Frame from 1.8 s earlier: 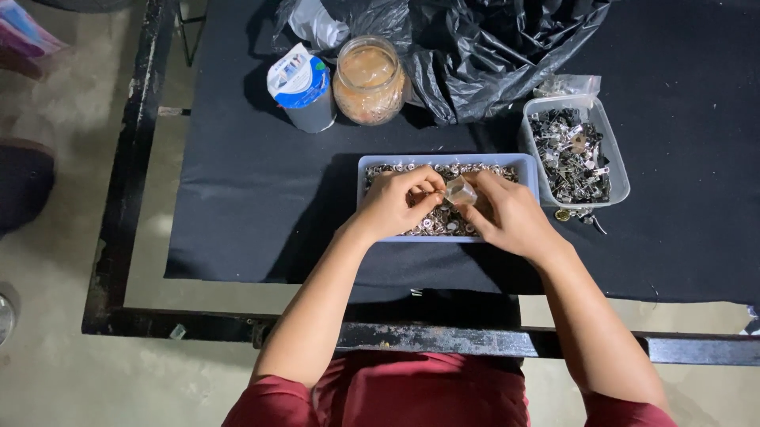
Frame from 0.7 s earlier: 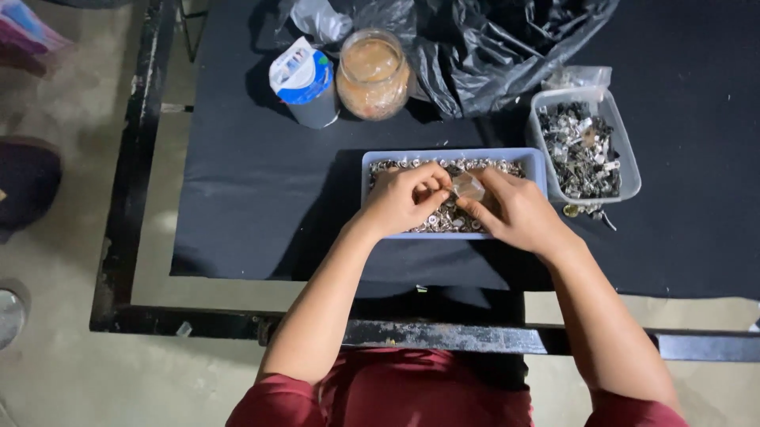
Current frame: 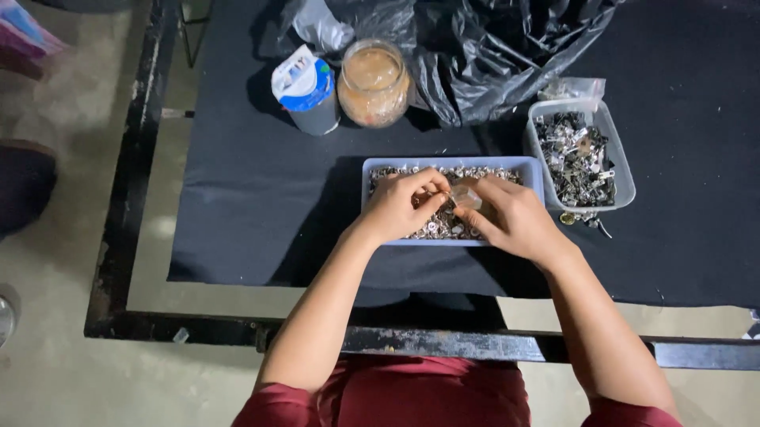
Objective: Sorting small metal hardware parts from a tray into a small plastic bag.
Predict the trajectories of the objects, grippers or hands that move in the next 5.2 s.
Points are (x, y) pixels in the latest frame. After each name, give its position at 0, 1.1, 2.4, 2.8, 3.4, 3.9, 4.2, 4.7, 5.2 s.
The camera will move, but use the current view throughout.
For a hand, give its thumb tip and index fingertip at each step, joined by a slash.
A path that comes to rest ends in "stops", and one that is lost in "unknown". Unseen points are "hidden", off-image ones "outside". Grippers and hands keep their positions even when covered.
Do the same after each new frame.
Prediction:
small clear plastic bag: (467, 198) (501, 188) (484, 209) (487, 216) (478, 219) (474, 223) (479, 217) (467, 195) (463, 207)
right hand: (456, 209)/(469, 201) (498, 195)/(489, 176) (458, 210)/(464, 201) (447, 210)/(473, 213) (448, 213)/(452, 205) (446, 215)/(449, 204) (450, 216)/(462, 210) (461, 209)/(461, 175) (452, 212)/(443, 170)

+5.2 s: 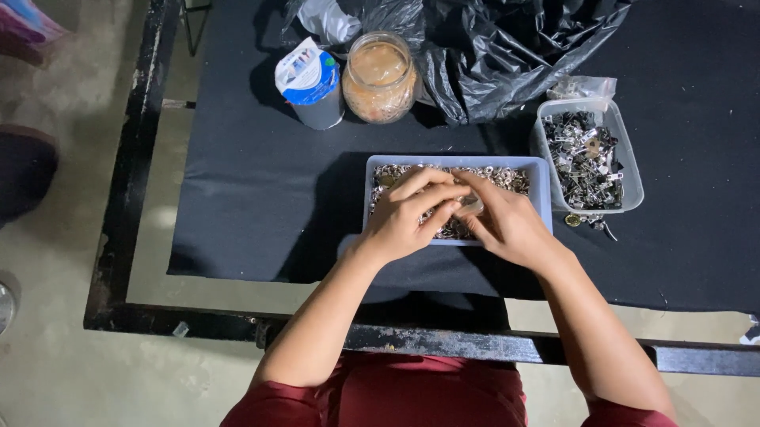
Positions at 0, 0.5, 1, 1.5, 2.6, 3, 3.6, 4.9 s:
small clear plastic bag: (469, 206) (482, 211) (478, 211) (495, 207) (499, 212) (512, 202) (502, 206) (459, 191)
left hand: (457, 201)/(466, 196) (446, 212)/(442, 184) (440, 204)/(442, 197) (445, 206)/(443, 201) (459, 217)/(465, 202) (458, 210)/(465, 203) (454, 205)/(459, 204) (447, 207)/(460, 182)
right hand: (458, 212)/(450, 169) (458, 222)/(458, 199) (462, 224)/(465, 199) (463, 206)/(463, 195) (462, 211)/(461, 203) (474, 203)/(475, 196) (468, 225)/(469, 183) (480, 211)/(491, 166)

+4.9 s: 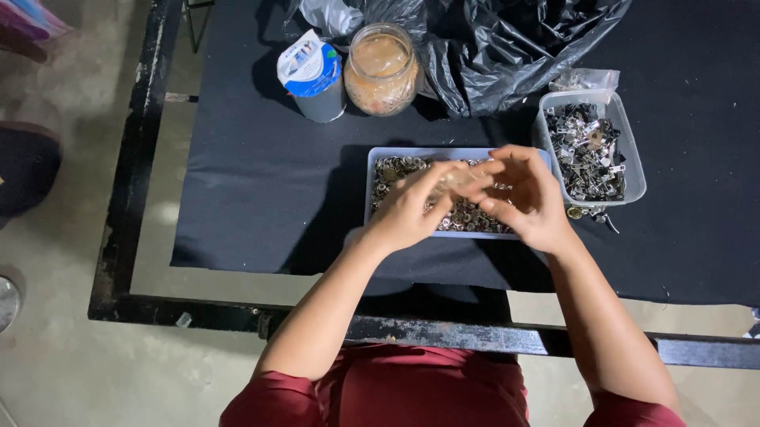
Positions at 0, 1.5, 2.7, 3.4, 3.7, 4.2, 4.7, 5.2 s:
small clear plastic bag: (461, 181) (407, 148) (427, 165) (441, 196) (438, 200) (436, 186) (431, 177) (429, 178)
left hand: (449, 197)/(462, 172) (419, 158)/(414, 159) (439, 176)/(430, 171) (451, 208)/(441, 188) (450, 209)/(441, 191) (456, 202)/(440, 191) (447, 193)/(440, 177) (446, 190)/(440, 177)
right hand: (482, 201)/(494, 156) (455, 216)/(446, 207) (459, 196)/(457, 195) (459, 193)/(460, 194) (459, 198)/(458, 200) (477, 182)/(477, 177) (459, 215)/(454, 200) (461, 206)/(459, 207)

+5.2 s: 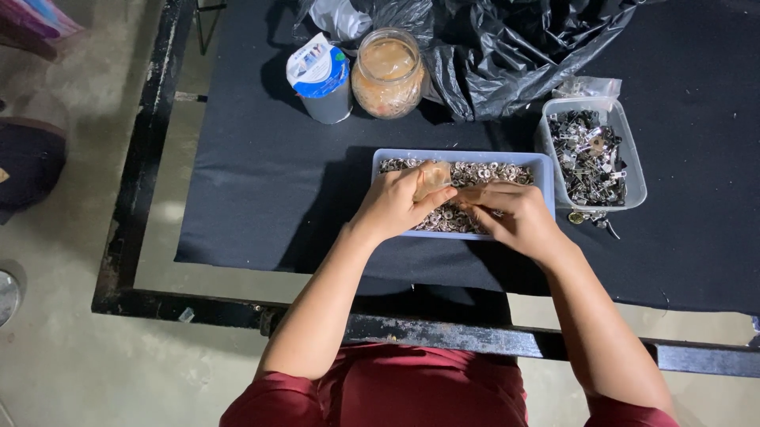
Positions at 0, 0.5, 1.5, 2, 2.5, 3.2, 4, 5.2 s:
small clear plastic bag: (432, 179) (434, 179) (442, 200) (445, 183) (444, 186) (445, 185) (445, 186) (420, 154)
left hand: (449, 191)/(443, 179) (449, 191)/(442, 177) (459, 208)/(452, 191) (451, 193)/(451, 180) (450, 201)/(453, 181) (449, 197)/(451, 179) (450, 198)/(454, 178) (432, 168)/(436, 154)
right hand: (464, 208)/(462, 208) (461, 203)/(455, 201) (462, 197)/(462, 197) (491, 189)/(498, 188) (462, 219)/(456, 207) (475, 209)/(470, 192) (473, 211)/(466, 194) (444, 215)/(456, 205)

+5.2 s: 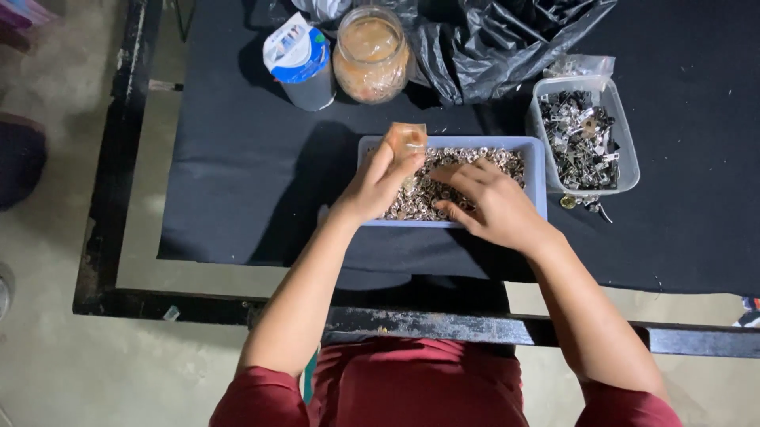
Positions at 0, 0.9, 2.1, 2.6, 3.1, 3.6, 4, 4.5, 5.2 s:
small clear plastic bag: (407, 140) (436, 163) (454, 184) (439, 179) (436, 175) (439, 178) (440, 180) (441, 183) (433, 164)
left hand: (420, 154)/(424, 140) (441, 172)/(447, 163) (458, 199)/(454, 184) (448, 192)/(441, 177) (444, 186)/(443, 178) (446, 189)/(442, 178) (447, 191)/(444, 178) (449, 195)/(446, 179) (438, 181)/(439, 160)
right hand: (433, 204)/(446, 192) (449, 188)/(449, 184) (473, 170)/(473, 165) (464, 191)/(460, 183) (456, 210)/(453, 187) (466, 196)/(464, 183) (468, 192)/(463, 182) (464, 183)/(466, 177) (451, 205)/(452, 181)

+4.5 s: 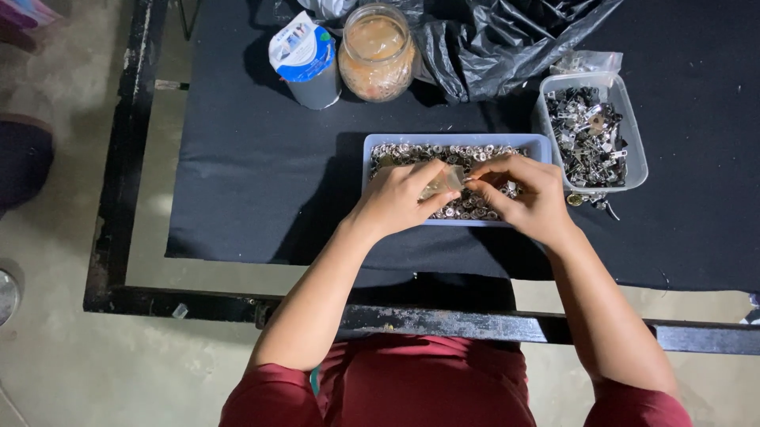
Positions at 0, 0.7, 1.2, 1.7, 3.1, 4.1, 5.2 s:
small clear plastic bag: (445, 181) (438, 162) (442, 173) (441, 174) (443, 190) (446, 178) (444, 190)
left hand: (454, 194)/(451, 177) (443, 180)/(444, 158) (453, 186)/(449, 170) (453, 185)/(449, 170) (456, 201)/(457, 183) (448, 190)/(447, 178) (457, 201)/(452, 182)
right hand: (469, 181)/(471, 176) (455, 203)/(456, 180) (467, 196)/(464, 185) (467, 195)/(468, 190) (463, 193)/(461, 191) (465, 189)/(463, 182) (466, 192)/(464, 193)

